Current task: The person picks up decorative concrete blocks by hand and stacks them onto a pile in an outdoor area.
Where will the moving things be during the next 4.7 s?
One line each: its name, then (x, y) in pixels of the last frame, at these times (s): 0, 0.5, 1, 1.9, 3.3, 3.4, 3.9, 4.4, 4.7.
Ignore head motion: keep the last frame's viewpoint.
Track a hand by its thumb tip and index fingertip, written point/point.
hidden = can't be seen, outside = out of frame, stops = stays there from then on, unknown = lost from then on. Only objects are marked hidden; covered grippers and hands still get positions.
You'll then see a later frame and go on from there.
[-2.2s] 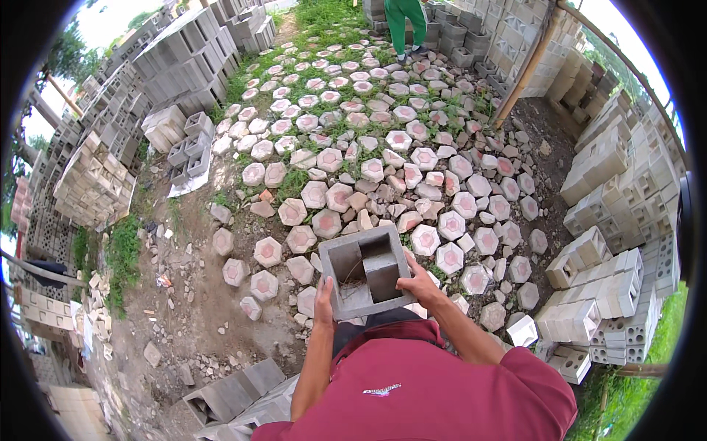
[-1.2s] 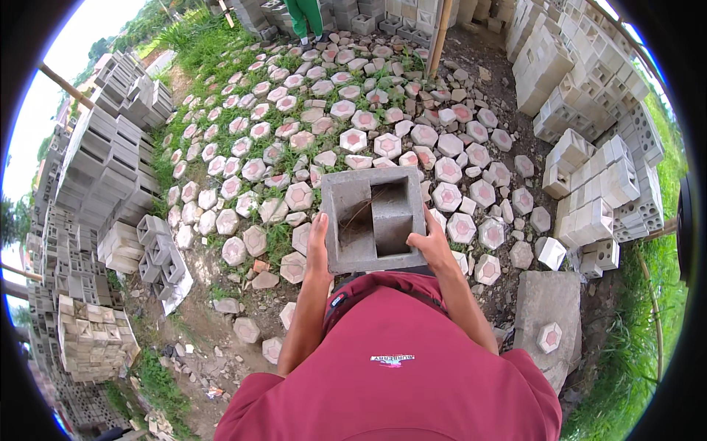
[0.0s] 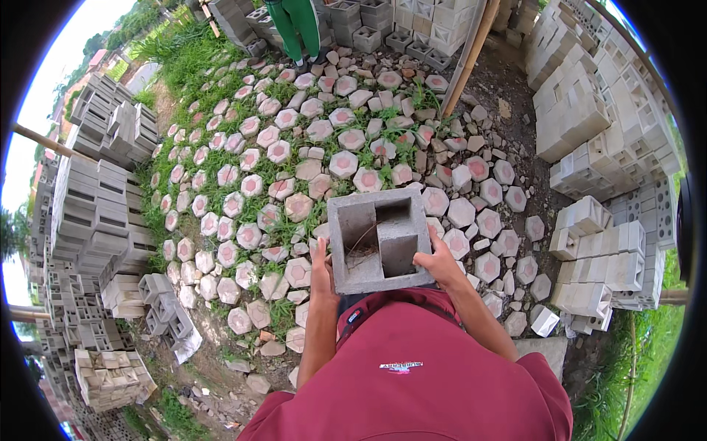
gray square decorative concrete block with twigs inside: (379, 240) (346, 128) (331, 87) (386, 58) (352, 4) (353, 5) (384, 6) (385, 13) (383, 16)
left hand: (320, 241)/(339, 233) (301, 121)/(317, 127) (294, 82)/(302, 89) (363, 48)/(358, 54) (336, 3)/(333, 6) (338, 3)/(335, 7) (371, 4)/(368, 9) (370, 12)/(373, 21) (370, 13)/(374, 24)
right hand: (417, 258)/(420, 223) (372, 143)/(382, 128) (352, 94)/(363, 85) (403, 68)/(410, 64) (366, 5)/(374, 6) (367, 5)/(376, 6) (394, 4)/(400, 9) (397, 9)/(402, 11) (393, 13)/(398, 18)

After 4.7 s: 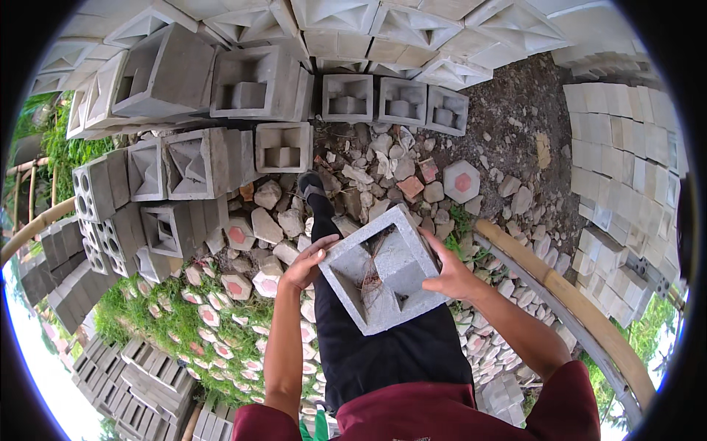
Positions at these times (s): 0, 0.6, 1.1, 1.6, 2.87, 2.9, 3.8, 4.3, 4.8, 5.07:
gray square decorative concrete block with twigs inside: (383, 269) (348, 209) (352, 153) (357, 123) (346, 94) stops
left hand: (325, 252)/(340, 237) (317, 227)/(333, 197) (326, 164)/(323, 163) (338, 124)/(330, 128) (327, 92)/(318, 105) (326, 91)/(317, 104) (323, 103)/(310, 116) (324, 119)/(317, 126) (340, 151)/(334, 143) (340, 177)/(342, 161)
right hand: (425, 281)/(421, 229) (387, 208)/(377, 160) (384, 166)/(396, 143) (380, 132)/(381, 118) (362, 104)/(368, 104) (362, 103)/(368, 103) (360, 109)/(371, 107) (366, 122)/(382, 124) (389, 159)/(401, 160) (385, 186)/(391, 189)

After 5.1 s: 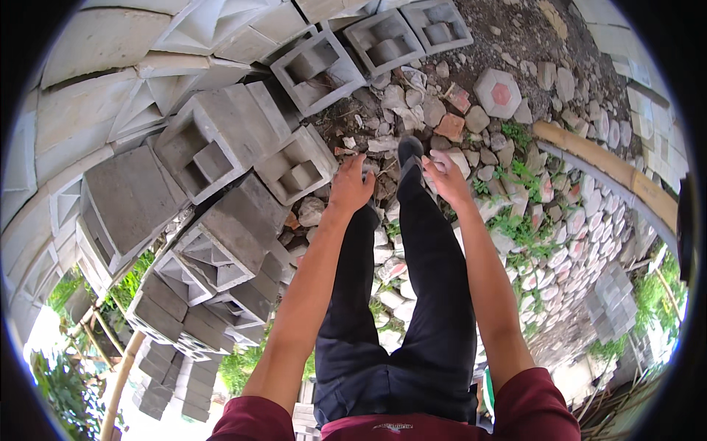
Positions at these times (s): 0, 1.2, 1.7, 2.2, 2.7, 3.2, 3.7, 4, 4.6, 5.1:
left hand: (369, 174)/(361, 154) (531, 283)/(538, 270) (566, 344)/(573, 334) (556, 341)/(561, 331) (584, 364)/(589, 355) (601, 357)/(605, 351) (613, 351)/(617, 346) (623, 345)/(626, 340) (628, 342)/(630, 338) (630, 342)/(631, 338)
right hand: (424, 158)/(431, 153) (523, 308)/(533, 305) (537, 365)/(540, 365) (549, 368)/(551, 366) (565, 388)/(568, 386) (589, 379)/(590, 379) (601, 370)/(601, 370) (610, 363)/(610, 364) (616, 356)/(615, 358) (621, 353)/(620, 355)

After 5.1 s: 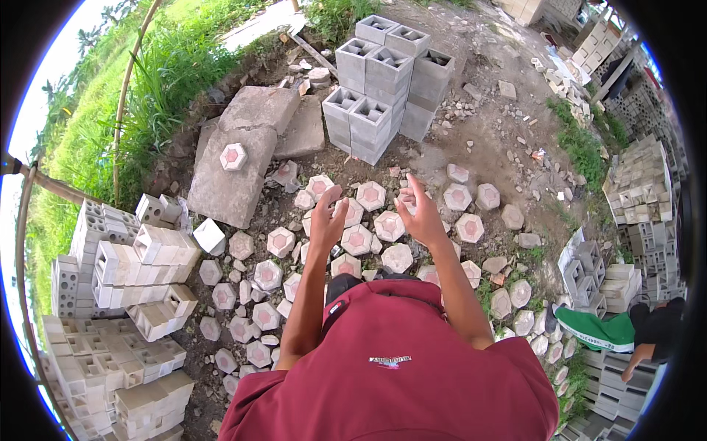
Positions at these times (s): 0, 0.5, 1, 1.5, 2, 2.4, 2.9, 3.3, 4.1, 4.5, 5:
gray square decorative concrete block: (389, 69) (389, 69) (389, 69) (389, 69) (389, 74) (389, 77) (387, 79) (387, 78) (341, 103) (327, 117) (315, 167)
left hand: (346, 201)/(338, 188) (353, 122)/(349, 116) (351, 79)/(349, 77) (367, 67)/(364, 68) (384, 78)/(373, 89) (392, 82)/(376, 91) (388, 87)/(376, 92) (391, 86)/(385, 92) (322, 109)/(327, 116) (334, 130)/(319, 144) (339, 183)/(330, 194)
right hand: (399, 203)/(411, 174) (399, 129)/(412, 113) (387, 81)/(401, 73) (402, 67)/(412, 63) (398, 76)/(416, 76) (397, 82)/(405, 85) (396, 84)/(399, 87) (398, 82)/(400, 84) (364, 96)/(359, 98) (331, 91)/(323, 102) (292, 142)/(284, 157)

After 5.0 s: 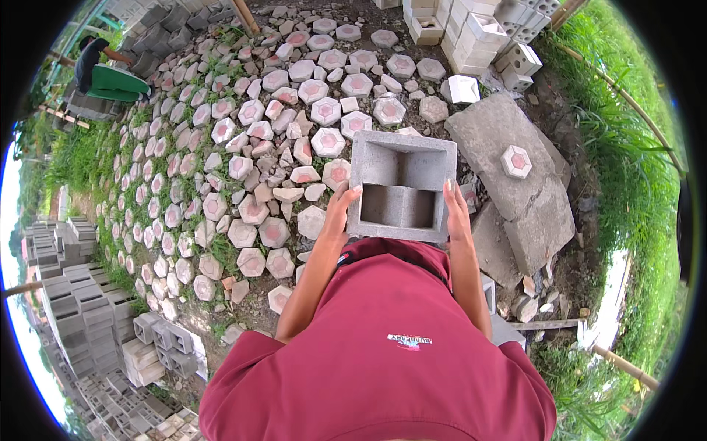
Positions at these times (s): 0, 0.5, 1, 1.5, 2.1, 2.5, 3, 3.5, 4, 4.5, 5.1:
gray square decorative concrete block: (402, 186) (370, 103) (307, 58) (271, 26) (242, 3) (213, 11) (164, 29) (145, 38) (133, 41) (125, 45) (126, 42)
left hand: (357, 190)/(364, 179) (312, 122)/(323, 119) (275, 80)/(278, 83) (253, 38)/(250, 48) (233, 16)/(231, 27) (205, 23)/(203, 32) (152, 40)/(154, 47) (129, 56)/(138, 54) (119, 55)/(127, 53) (113, 55)/(120, 55) (115, 49)/(121, 49)
right hand: (447, 182)/(445, 169) (409, 90)/(405, 84) (331, 48)/(333, 41) (299, 16)/(297, 12) outside outside/(224, 1) (181, 17)/(180, 18) (159, 27)/(159, 28) (145, 33)/(146, 30) (132, 40)/(135, 38) (130, 40)/(137, 35)

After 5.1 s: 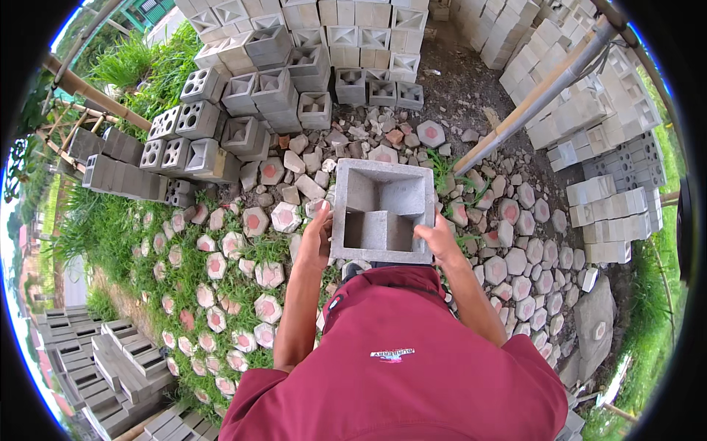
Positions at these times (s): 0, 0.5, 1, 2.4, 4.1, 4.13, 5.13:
gray square decorative concrete block: (383, 212) (378, 150) (373, 112) (356, 84) (350, 79) (351, 79) (348, 60)
left hand: (323, 208)/(343, 212) (350, 165)/(349, 161) (353, 132)/(352, 135) (343, 96)/(339, 96) (338, 85)/(337, 85) (338, 85)/(337, 85) (341, 74)/(340, 75)
right hand: (416, 229)/(415, 205) (414, 170)/(413, 152) (409, 133)/(408, 124) (372, 94)/(376, 90) (362, 85)/(367, 81) (362, 85)/(368, 81) (373, 82)/(380, 80)

